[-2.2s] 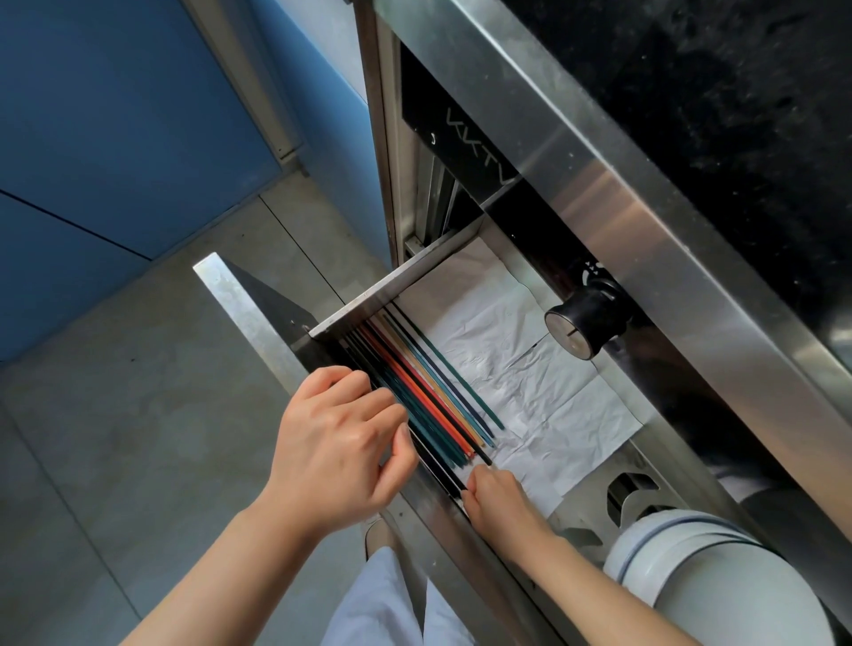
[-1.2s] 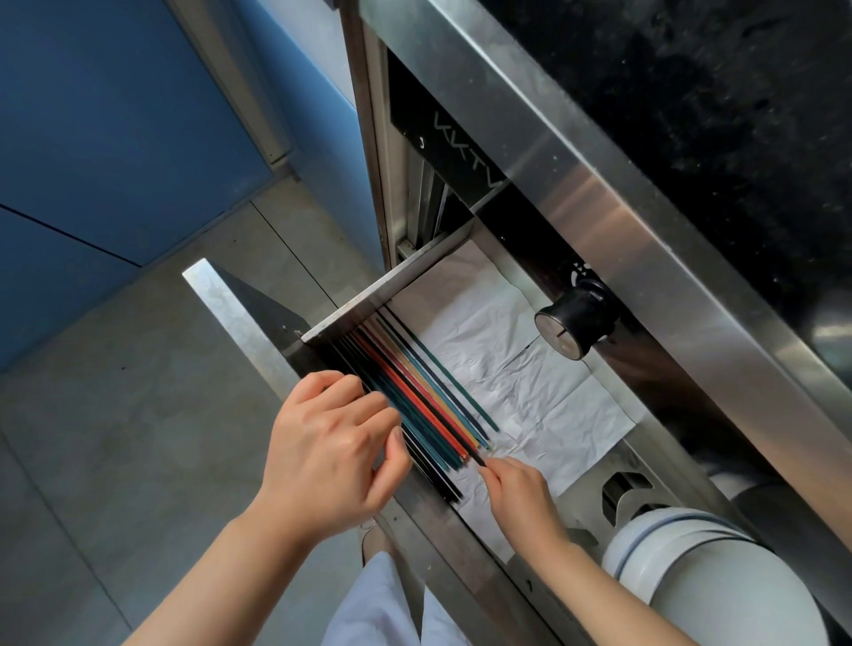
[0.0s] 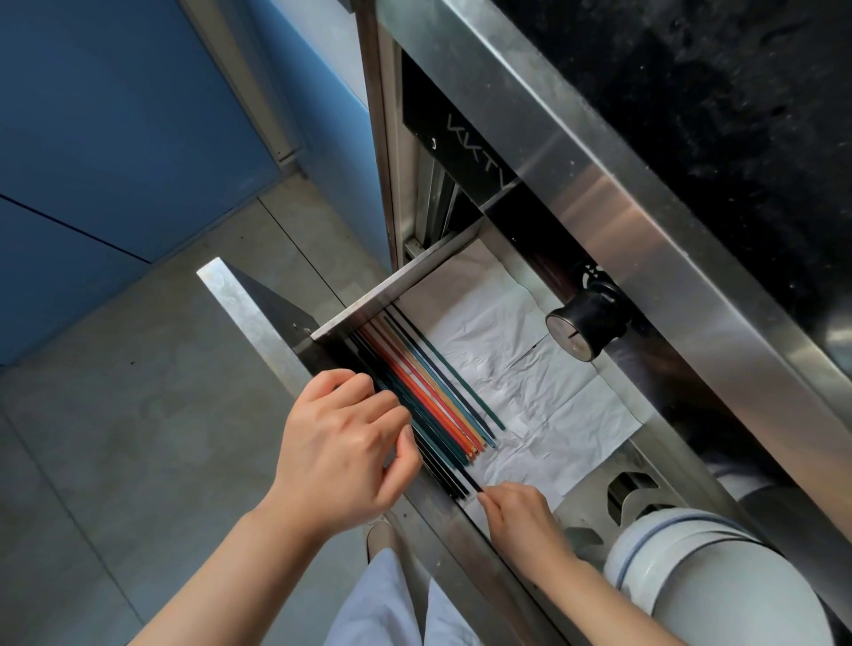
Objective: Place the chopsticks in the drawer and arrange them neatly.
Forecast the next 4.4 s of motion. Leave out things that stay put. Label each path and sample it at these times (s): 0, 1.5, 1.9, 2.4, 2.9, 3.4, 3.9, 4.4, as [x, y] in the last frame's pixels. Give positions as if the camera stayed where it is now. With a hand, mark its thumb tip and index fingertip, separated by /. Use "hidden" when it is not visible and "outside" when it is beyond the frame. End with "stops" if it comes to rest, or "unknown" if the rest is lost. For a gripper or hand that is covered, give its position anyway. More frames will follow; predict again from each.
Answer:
teal chopstick: hidden hidden [411, 424] [412, 422] [452, 369] stops
right hand: [485, 490]/[492, 517] [457, 501]/[454, 485] [447, 477]/[460, 482] [445, 460]/[450, 470] [514, 438]/[512, 439] [510, 423]/[509, 432] [502, 419]/[508, 423] [447, 475]/[440, 423]

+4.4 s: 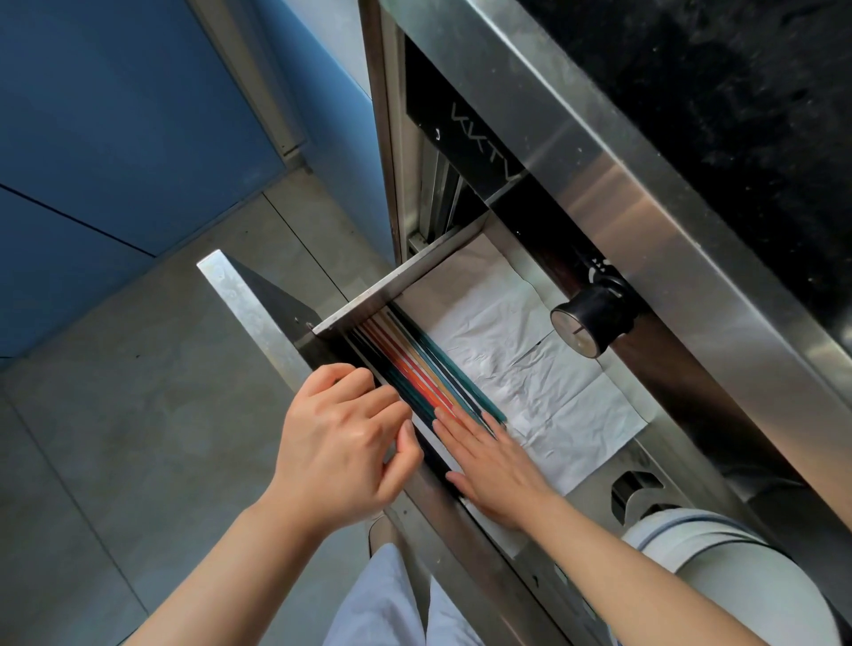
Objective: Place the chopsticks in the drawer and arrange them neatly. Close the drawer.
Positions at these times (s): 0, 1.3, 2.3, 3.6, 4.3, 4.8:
stainless steel drawer: [538, 491] [538, 491] [538, 491] [538, 491] [581, 497] [615, 464]
bunch of colorful chopsticks: [422, 382] [423, 381] [403, 371] [442, 431] stops
left hand: [402, 405]/[379, 435] [401, 401]/[374, 435] [413, 435]/[399, 444] [374, 510]/[364, 507] [415, 464]/[414, 473] [512, 386]/[504, 390]
right hand: [449, 472]/[442, 419] [435, 453]/[432, 398] [464, 397]/[476, 365] outside outside [710, 628]/[696, 612]

